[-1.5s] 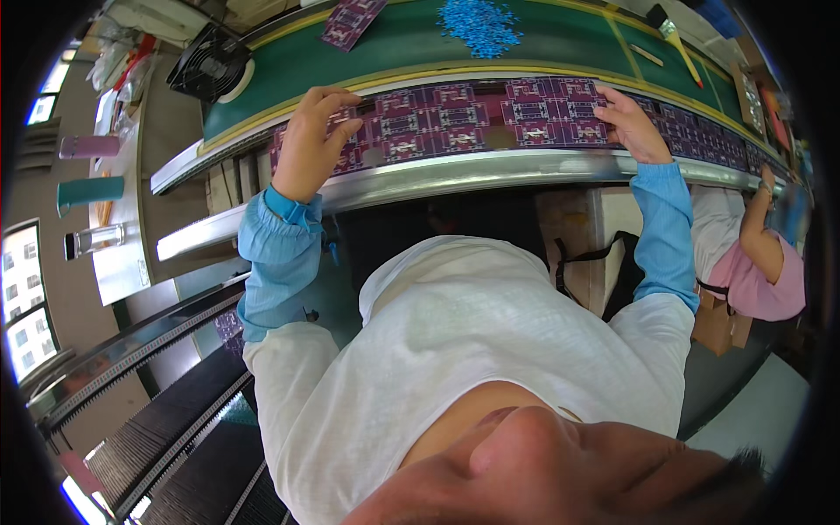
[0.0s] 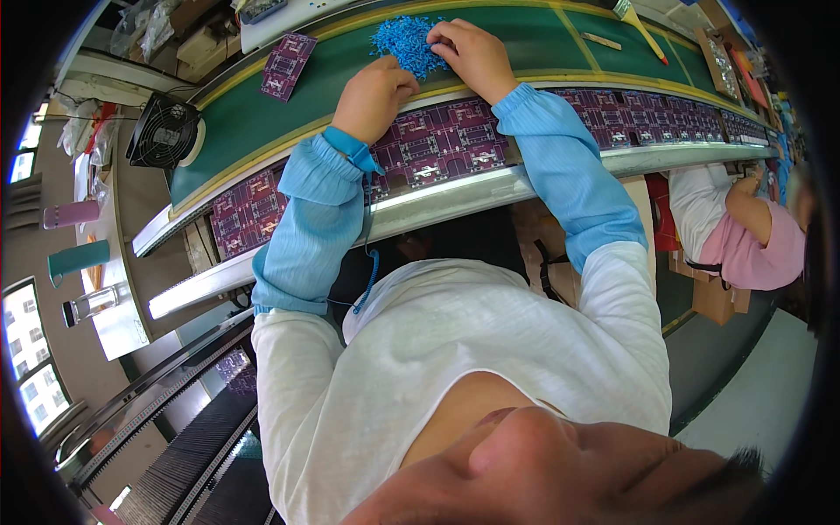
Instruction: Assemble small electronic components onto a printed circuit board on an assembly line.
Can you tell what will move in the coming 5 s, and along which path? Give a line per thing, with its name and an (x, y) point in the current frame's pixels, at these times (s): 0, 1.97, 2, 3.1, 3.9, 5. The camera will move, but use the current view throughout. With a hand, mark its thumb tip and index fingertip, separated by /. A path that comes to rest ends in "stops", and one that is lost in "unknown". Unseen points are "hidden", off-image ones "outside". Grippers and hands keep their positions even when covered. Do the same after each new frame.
left hand: (407, 90)/(409, 85) (388, 62)/(389, 57) (387, 62)/(389, 57) (401, 109)/(408, 99) (402, 109)/(408, 102) (382, 66)/(383, 61)
right hand: (434, 46)/(434, 42) (461, 99)/(458, 95) (461, 99)/(457, 96) (476, 84)/(471, 79) (475, 95)/(472, 92) (476, 88)/(465, 84)

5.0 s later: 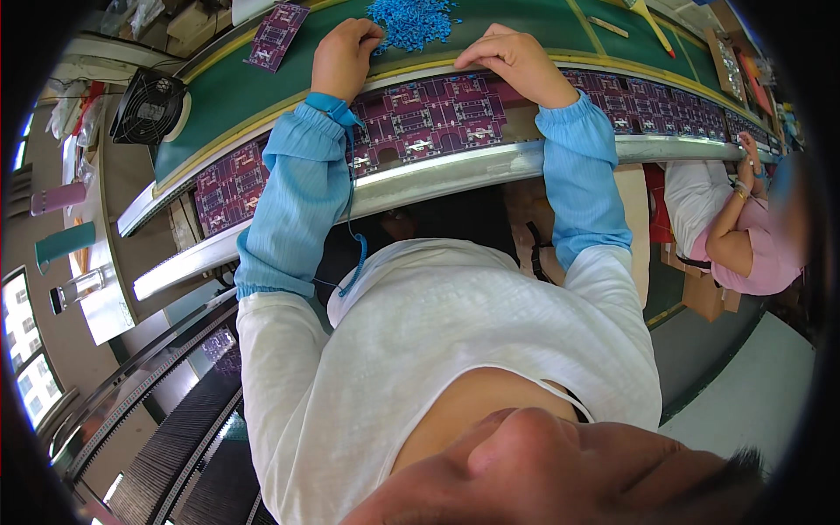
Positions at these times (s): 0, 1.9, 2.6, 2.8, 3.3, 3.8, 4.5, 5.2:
left hand: (377, 38)/(378, 33) (427, 146)/(429, 134) (427, 150)/(435, 140) (416, 135)/(421, 129) (400, 129)/(409, 118) (392, 135)/(399, 115) (405, 151)/(408, 138) (416, 153)/(420, 144)
right hand: (474, 63)/(463, 59) (442, 19)/(443, 15) (445, 8)/(448, 6) (450, 6)/(450, 2) (460, 44)/(457, 43) (492, 138)/(487, 133) (486, 105)/(476, 95) (453, 21)/(445, 22)

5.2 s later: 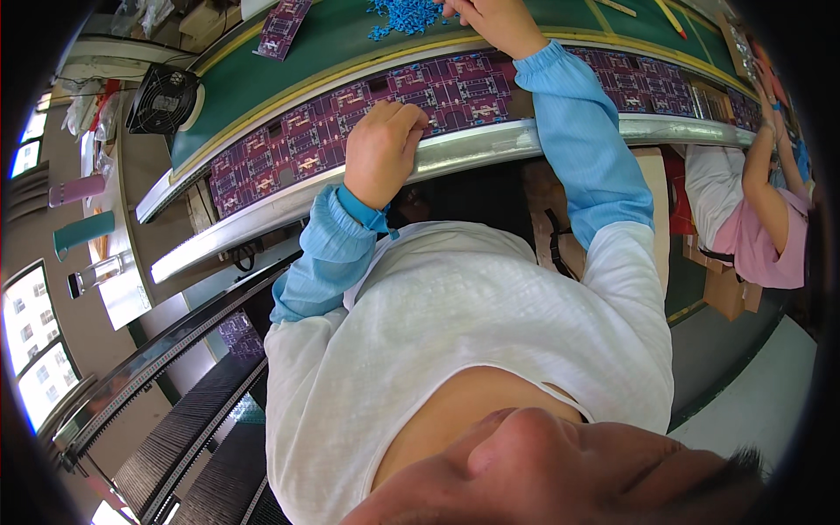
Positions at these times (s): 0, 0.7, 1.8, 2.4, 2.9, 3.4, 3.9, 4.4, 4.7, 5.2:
purple circuit board panel: (332, 123) (352, 119) (413, 101) stops
left hand: (420, 131)/(423, 122) (343, 154)/(313, 121) (360, 29)/(356, 25) (389, 18)/(379, 14) (377, 20)/(378, 13) (386, 60)/(391, 48) (389, 65)/(392, 55) (384, 64)/(388, 51) (379, 28)/(373, 23) (373, 18)/(372, 14)
right hand: (451, 1)/(444, 3) outside (429, 9)/(429, 7) (441, 43)/(440, 40) (433, 62)/(428, 56) (434, 62)/(429, 58) (444, 5)/outside outside outside outside

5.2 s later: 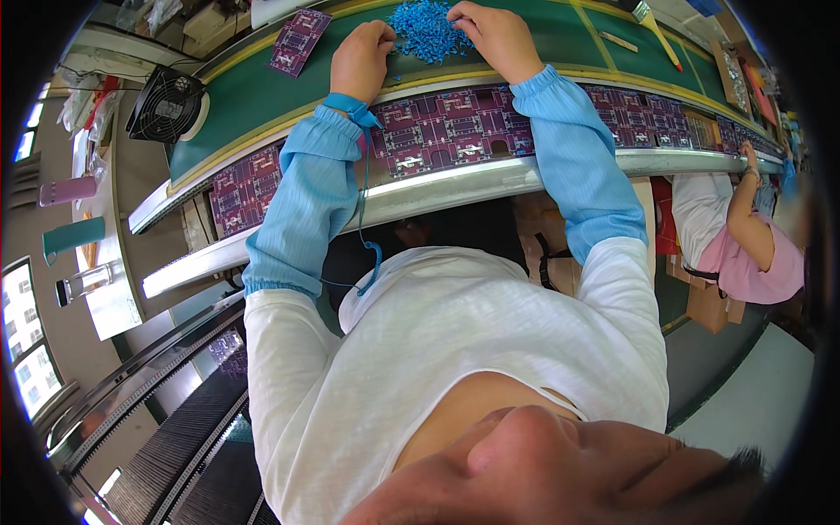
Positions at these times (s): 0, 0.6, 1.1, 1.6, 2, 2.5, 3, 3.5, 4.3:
left hand: (391, 42)/(389, 38) (367, 68)/(370, 61) (377, 95)/(376, 86) (383, 97)/(386, 87) (383, 102)/(386, 90) (380, 101)/(379, 92) (389, 75)/(384, 70) (416, 97)/(416, 91) (412, 158)/(418, 152)
right hand: (458, 24)/(458, 17) (457, 29)/(459, 25) (460, 56)/(457, 48) (461, 88)/(458, 85) (466, 75)/(461, 71) (475, 56)/(463, 52) (470, 59)/(465, 51) (464, 146)/(460, 140) (459, 160)/(457, 154)

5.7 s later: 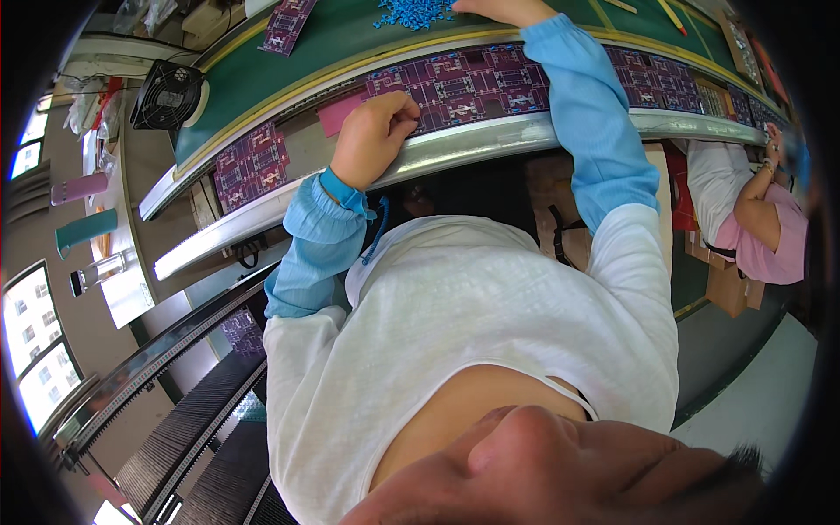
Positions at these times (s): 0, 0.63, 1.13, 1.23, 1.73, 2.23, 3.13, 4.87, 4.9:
purple circuit board panel: (251, 167) (251, 167) (251, 167) (251, 167) (251, 167) (251, 167) (251, 167) (458, 92) (458, 92)
left hand: (415, 126)/(416, 115) (415, 126)/(418, 115) (377, 58)/(378, 51) (383, 24)/(378, 20) (393, 17)/(388, 14) (404, 58)/(404, 50) (401, 132)/(400, 121) (395, 107)/(393, 79) (397, 88)/(395, 63)
right hand: (465, 3)/outside outside outside outside (485, 91)/(480, 82) (482, 117)/(477, 113) (480, 114)/(476, 107) (477, 30)/(477, 23) (468, 18)/(466, 10)

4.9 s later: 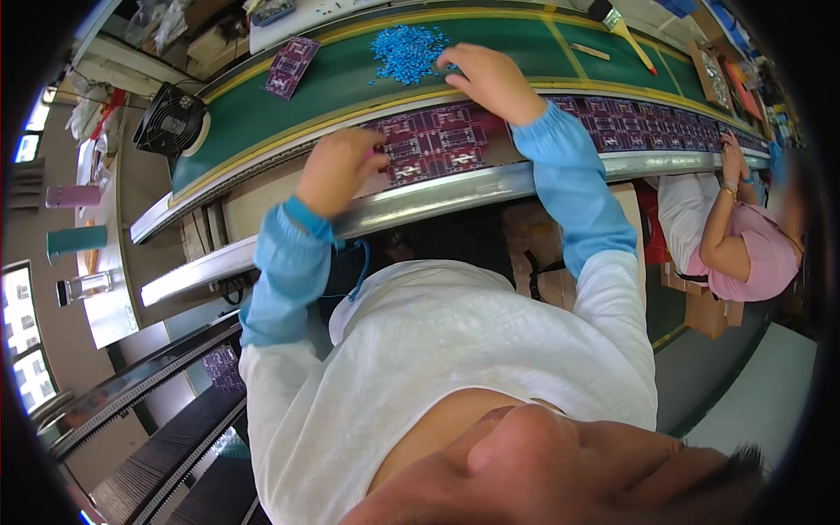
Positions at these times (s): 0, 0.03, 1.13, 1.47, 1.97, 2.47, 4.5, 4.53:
left hand: (376, 160)/(374, 134) (377, 143)/(376, 118) (380, 59)/(379, 55) (383, 81)/(388, 73) (398, 114)/(402, 101) (403, 115)/(408, 105) (385, 75)/(381, 71) (385, 74)/(381, 72)
right hand: (449, 85)/(449, 78) (441, 73)/(439, 66) (421, 50)/(420, 45) (428, 50)/(424, 46) (444, 82)/(441, 77) (441, 104)/(438, 101) (455, 97)/(454, 93) (455, 97)/(455, 93)

